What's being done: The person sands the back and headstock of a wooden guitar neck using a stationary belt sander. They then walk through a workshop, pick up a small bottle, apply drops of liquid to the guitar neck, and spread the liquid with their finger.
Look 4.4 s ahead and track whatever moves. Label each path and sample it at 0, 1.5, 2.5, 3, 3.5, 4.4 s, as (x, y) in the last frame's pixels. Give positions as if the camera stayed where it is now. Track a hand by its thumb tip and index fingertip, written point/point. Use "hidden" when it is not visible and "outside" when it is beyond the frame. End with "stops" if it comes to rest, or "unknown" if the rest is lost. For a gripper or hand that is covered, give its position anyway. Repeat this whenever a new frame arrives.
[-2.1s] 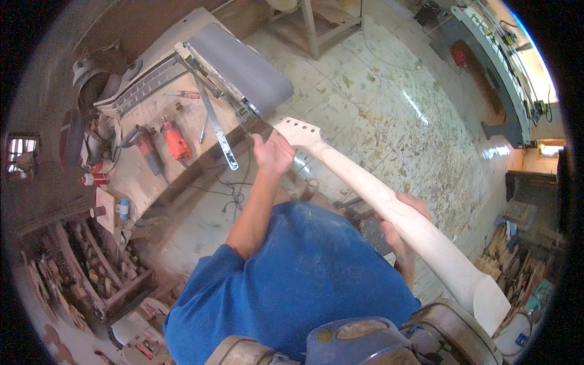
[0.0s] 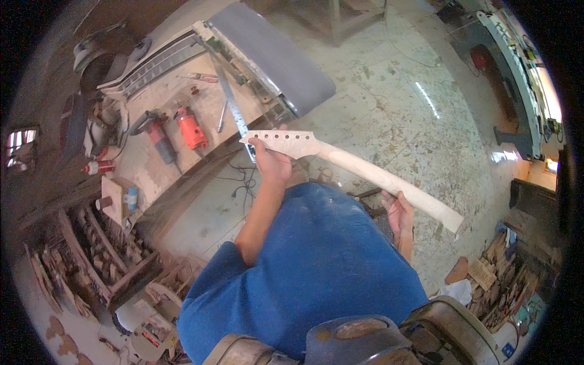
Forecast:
wooden guitar neck with blue vine inlay: (363, 169) (370, 167) (334, 189) (319, 193) (314, 186) (314, 183)
thin dark pen: (222, 116) (222, 116) (229, 110) (213, 119) (192, 149) (195, 141)
left hand: (247, 139)/(271, 128) (275, 72)/(335, 109) (231, 117)/(220, 115) (209, 123)/(204, 122) (188, 151)/(185, 147) (194, 141)/(189, 138)
right hand: (402, 192)/(396, 181) (398, 215)/(388, 191) (319, 203)/(338, 186) (305, 205)/(325, 192) (303, 198)/(323, 185) (302, 196)/(321, 181)

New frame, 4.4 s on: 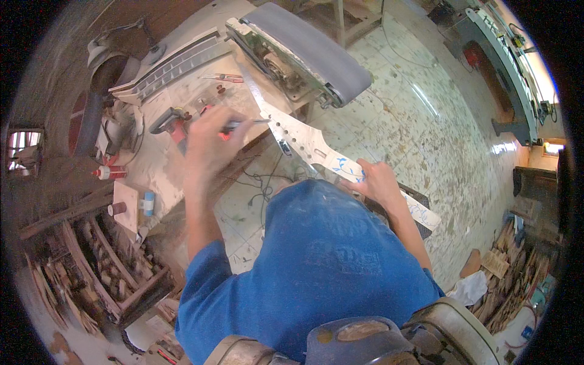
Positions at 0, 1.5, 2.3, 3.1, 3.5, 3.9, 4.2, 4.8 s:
wooden guitar neck with blue vine inlay: (352, 172) (378, 113) (370, 26) (352, 10) (350, 8) (343, 13) (367, 22) (404, 54)
left hand: (246, 122)/(240, 119) (266, 23)/(263, 17) (303, 30)/(287, 17) (294, 36)/(267, 23) (300, 30)/(272, 19) (284, 41)/(257, 28) unknown
right hand: (343, 184)/(358, 170) (376, 142)/(377, 120) (374, 23)/(350, 21) (348, 14)/(326, 15) (349, 8)/(328, 10) (339, 16)/(318, 18) (365, 23)/(342, 18) (413, 59)/(393, 64)

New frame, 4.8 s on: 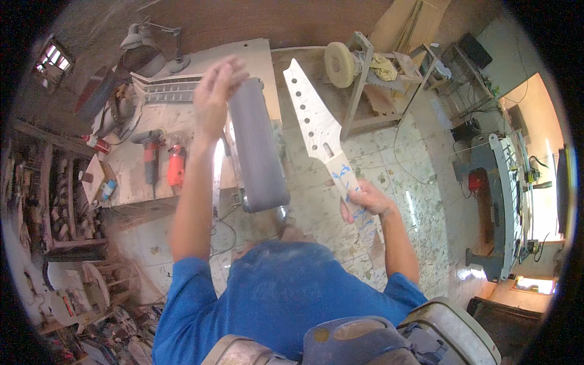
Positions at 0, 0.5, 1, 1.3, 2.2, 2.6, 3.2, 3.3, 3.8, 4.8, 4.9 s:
wooden guitar neck with blue vine inlay: (347, 182) (256, 257) (228, 254) (195, 269) (190, 331) (184, 336) (172, 341) (172, 340) (169, 335) (147, 314) (145, 306)
left hand: (221, 64)/(232, 58) (184, 197)/(201, 193) (227, 267)/(235, 252) (221, 268)/(213, 258) (202, 333)/(204, 336) (197, 342)/(198, 345) (183, 351)/(183, 352) (183, 351)/(182, 352) (179, 346)/(179, 347) (134, 313)/(151, 309) (132, 307)/(151, 301)
right hand: (349, 193)/(332, 188) (259, 269)/(250, 265) (222, 264)/(223, 263) (188, 284)/(181, 271) (283, 273)/(286, 270) (267, 293)/(271, 290) (248, 290)/(252, 287) (254, 291)/(258, 289) (254, 290)/(258, 289) (289, 316)/(292, 317) (291, 320)/(294, 321)

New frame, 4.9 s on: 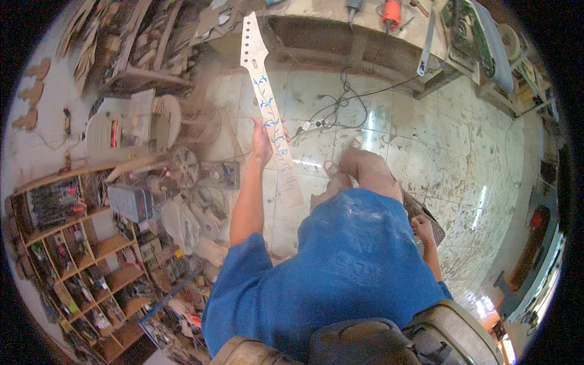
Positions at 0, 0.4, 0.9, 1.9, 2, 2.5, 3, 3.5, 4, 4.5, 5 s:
wooden guitar neck with blue vine inlay: (272, 123) (359, 73) (511, 128) (537, 123) (537, 116) (527, 90) (486, 117) (475, 136) (498, 157) (503, 165) (522, 192)
left hand: (252, 117)/(283, 121) (340, 66)/(374, 83) (508, 117)/(507, 144) (537, 112)/(534, 130) (538, 106)/(535, 123) (529, 86)/(521, 100) (492, 123)/(478, 135) (484, 144)/(468, 155) (509, 161)/(503, 175) (512, 165)/(510, 171) (530, 189)/(525, 192)
right hand: (412, 218)/(411, 221) (420, 215)/(416, 218) (460, 220)/(457, 219) (469, 207)/(465, 208) (477, 210)/(474, 211) (507, 182)/(505, 183) (500, 159)/(498, 161) (500, 90)/(497, 92) (454, 37)/(452, 35) (482, 82)/(480, 80) (524, 172)/(524, 174)

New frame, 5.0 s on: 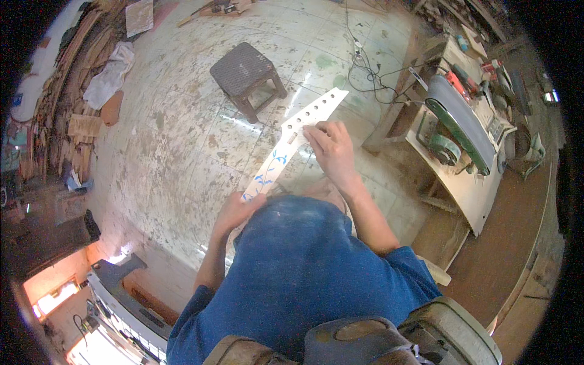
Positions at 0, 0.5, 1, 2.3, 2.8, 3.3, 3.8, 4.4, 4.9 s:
wooden guitar neck with blue vine inlay: (263, 179) (258, 172) (265, 170) (265, 168) (267, 168) stops
left hand: (265, 196)/(256, 201) (261, 192)/(256, 198) (270, 190)/(266, 199) stops
right hand: (309, 138)/(310, 129) (290, 140)/(285, 110) (299, 136)/(286, 106) (298, 129)/(289, 98) (298, 143)/(284, 111) (306, 125)/(300, 92) (307, 127)/(299, 95) (306, 138)/(297, 103) (302, 143)/(293, 108)

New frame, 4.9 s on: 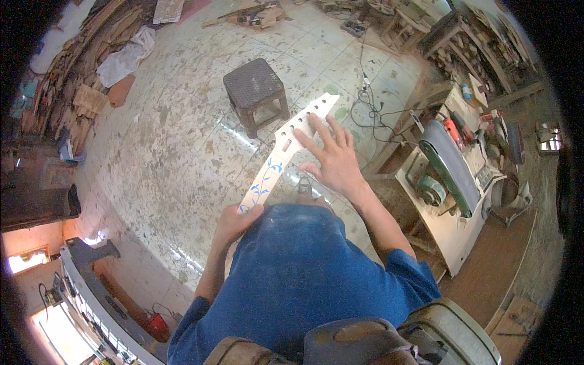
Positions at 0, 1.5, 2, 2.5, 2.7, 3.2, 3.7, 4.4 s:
wooden guitar neck with blue vine inlay: (262, 185) (275, 194) (282, 191) (289, 196) (283, 199) (215, 229) (165, 234) (114, 215)
left hand: (260, 208)/(253, 212) (265, 215)/(255, 216) (279, 216)/(271, 229) (292, 220)/(285, 235) (286, 223)/(280, 237) (219, 253)/(222, 263) (170, 253)/(183, 262) (115, 221)/(128, 226)
right hand: (299, 166)/(297, 132) (379, 184)/(392, 173) (420, 214)/(422, 216) (414, 211)/(414, 212) (377, 176)/(378, 174) (215, 169)/(208, 161) (140, 189)/(126, 184) (88, 186)/(79, 183)

